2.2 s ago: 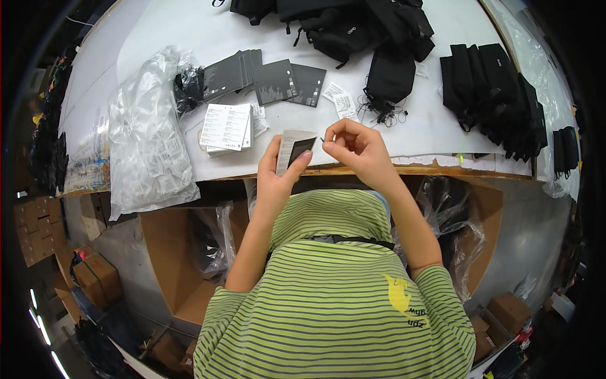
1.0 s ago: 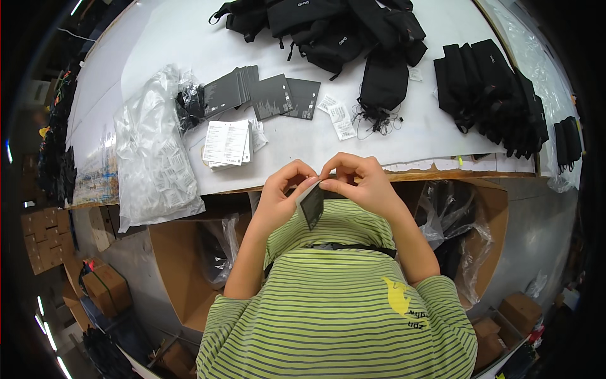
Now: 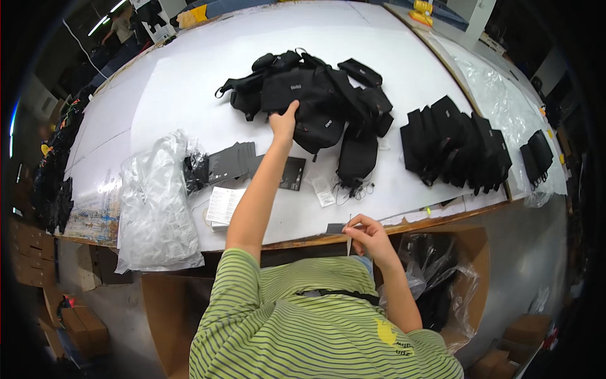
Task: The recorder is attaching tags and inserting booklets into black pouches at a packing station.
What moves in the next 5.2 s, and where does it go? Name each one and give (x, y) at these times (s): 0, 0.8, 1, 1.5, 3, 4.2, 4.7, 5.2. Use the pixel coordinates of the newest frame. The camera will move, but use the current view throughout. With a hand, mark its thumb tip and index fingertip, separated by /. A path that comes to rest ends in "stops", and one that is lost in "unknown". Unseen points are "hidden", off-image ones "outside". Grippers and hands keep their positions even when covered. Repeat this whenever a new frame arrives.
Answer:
black and white hang tag set: (337, 230) (339, 232) (341, 224) hidden (329, 240) (359, 251) hidden hidden
black zip pouch: (292, 91) (310, 150) (306, 146) (323, 168) (324, 177) (332, 207) (313, 215) (293, 222)
black zip pouch: (312, 112) (301, 165) stops
black zip pouch: (320, 131) (278, 191) stops
black tag string: (349, 219) (352, 221) (353, 215) (331, 208) (330, 228) hidden hidden hidden
left hand: (297, 100)/(283, 101) (290, 156)/(277, 143) (325, 175)/(342, 162) (321, 211)/(319, 204) (324, 230)/(321, 235) (320, 223)/(324, 212) (309, 234)/(315, 228) (285, 251)/(290, 238)
right hand: (346, 230)/(346, 232) (348, 231)/(346, 232) (349, 225)/(348, 227) (336, 214)/(337, 211) (334, 228)/(338, 219) (351, 207)/(349, 197) (333, 221)/(332, 211) (335, 234)/(327, 196)

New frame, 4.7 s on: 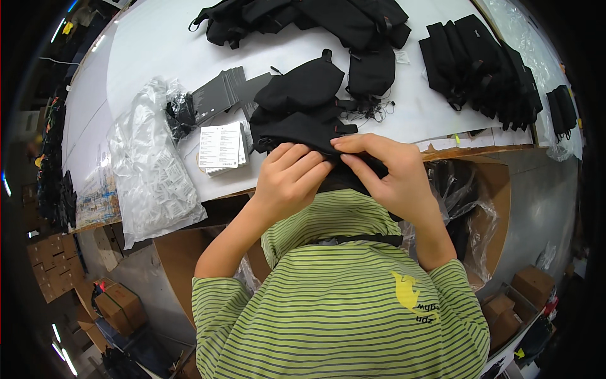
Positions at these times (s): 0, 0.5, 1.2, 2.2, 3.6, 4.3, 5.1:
black and white hang tag set: hidden hidden (427, 118) (326, 152) hidden hidden hidden
black zip pouch: (322, 147) (298, 157) (299, 186) (318, 189) (308, 188) (307, 193) (304, 150)
left hand: (320, 171)/(326, 164) (292, 196)/(295, 180) (289, 216)/(283, 201) (310, 214)/(306, 198) (126, 162)/(123, 163) (236, 70)/(241, 73) (249, 66)/(248, 71)
right hand: (349, 156)/(346, 144) (352, 173)/(339, 122) (425, 118)/(415, 118) (340, 139)/(342, 148) (324, 203)/(336, 190) (328, 210)/(339, 195) (325, 173)/(339, 161)

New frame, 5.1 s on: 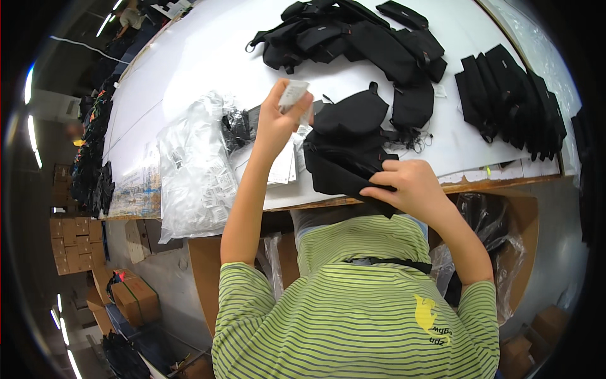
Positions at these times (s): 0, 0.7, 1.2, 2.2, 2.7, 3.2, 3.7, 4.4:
black zip pouch: (348, 173) (344, 153) (325, 140) (371, 180) (373, 198) (354, 196) (336, 164) (339, 155)
handful of white desiccant packets: (294, 95) hidden hidden (297, 121) stops
left hand: (305, 92)/(303, 97) (296, 102)/(279, 86) (317, 145)/(315, 128) (368, 173)/(371, 157) (355, 153)/(360, 148) (356, 129)/(371, 131) (324, 87)/(344, 93) (317, 85)/(336, 87)
right hand: (367, 195)/(380, 186) (374, 185)/(381, 173) (378, 163)/(378, 155) (398, 133)/(402, 131) (374, 163)/(377, 155) (369, 156)/(375, 149) (350, 222)/(353, 213) (362, 211)/(365, 189)

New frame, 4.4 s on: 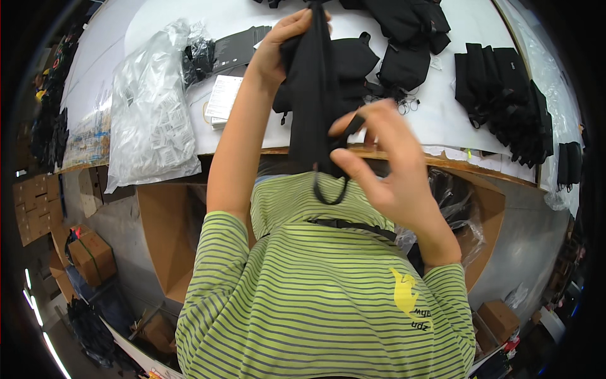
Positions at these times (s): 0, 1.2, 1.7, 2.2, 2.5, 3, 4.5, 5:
black zip pouch: (314, 99) (354, 132) (547, 83) (509, 74) stops
black and white hang tag set: hidden hidden (228, 103) (227, 103) (213, 104) (217, 106) (342, 140) (348, 172)
black tag string: hidden hidden hidden hidden (409, 103) (444, 121) (359, 131) (364, 151)
left hand: (308, 16)/(330, 23) (310, 119)/(309, 103) (226, 94)/(199, 82) (219, 105)/(200, 95) (207, 99)/(198, 91) (209, 101)/(202, 93) (346, 141)/(344, 136) (364, 148)/(362, 149)
right hand: (341, 166)/(349, 141) (413, 131)/(412, 117) (555, 112)/(558, 115) (456, 103)/(461, 98) (412, 113)/(417, 113) (464, 130)/(466, 127) (362, 136)/(368, 132) (364, 159)/(370, 152)

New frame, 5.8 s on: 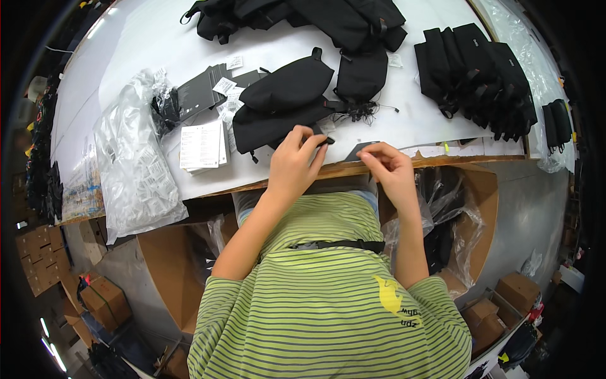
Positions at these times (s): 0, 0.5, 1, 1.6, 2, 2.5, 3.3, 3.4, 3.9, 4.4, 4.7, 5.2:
black zip pouch: (295, 138) (278, 166) (274, 167) (278, 165) (280, 163) (276, 166) (285, 170) (287, 173) (318, 200) (315, 217) (318, 237) (323, 236)
black and white hang tag set: (361, 153) (331, 158) (307, 177) (305, 195) (307, 195) (320, 188) (338, 218) (342, 215) hidden hidden hidden hidden
black tag string: (359, 149) (297, 178) (295, 176) (304, 177) (304, 174) (309, 174) hidden hidden hidden hidden hidden hidden
left hand: (321, 153)/(319, 143) (287, 190)/(285, 180) (276, 181)/(274, 180) (294, 180)/(292, 176) (294, 177)/(294, 175) (306, 180)/(302, 182) (326, 215)/(321, 212) (332, 222)/(327, 218) (297, 187)/(303, 163) (294, 215)/(295, 200) (299, 243)/(299, 225) (300, 235)/(299, 224)
right hand: (363, 155)/(360, 155) (306, 180)/(307, 175) (312, 180)/(311, 172) (311, 186)/(310, 177) (311, 182)/(317, 180) (313, 170)/(317, 158) (305, 161)/(311, 177) (301, 157)/(305, 173) (334, 199)/(324, 194) (326, 225)/(345, 221) (331, 241)/(357, 224) (339, 220)/(347, 220)

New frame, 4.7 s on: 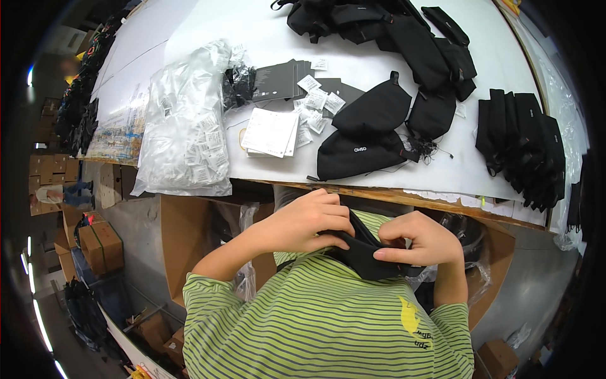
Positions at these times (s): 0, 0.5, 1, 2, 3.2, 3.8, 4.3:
black zip pouch: (362, 249) (364, 249) (365, 246) (328, 197) (370, 225) (361, 203) (368, 154)
left hand: (342, 250)/(348, 234) (344, 243)/(347, 232) (346, 240)/(350, 230) (306, 201)/(304, 192) (351, 233)/(358, 221) (318, 118)/(321, 108) (344, 150)/(312, 110)
right hand: (376, 256)/(400, 246) (385, 239)/(390, 242) (385, 238)/(389, 242) (398, 243)/(401, 231) (373, 228)/(379, 221) (384, 237)/(391, 229) (389, 200)/(396, 192)

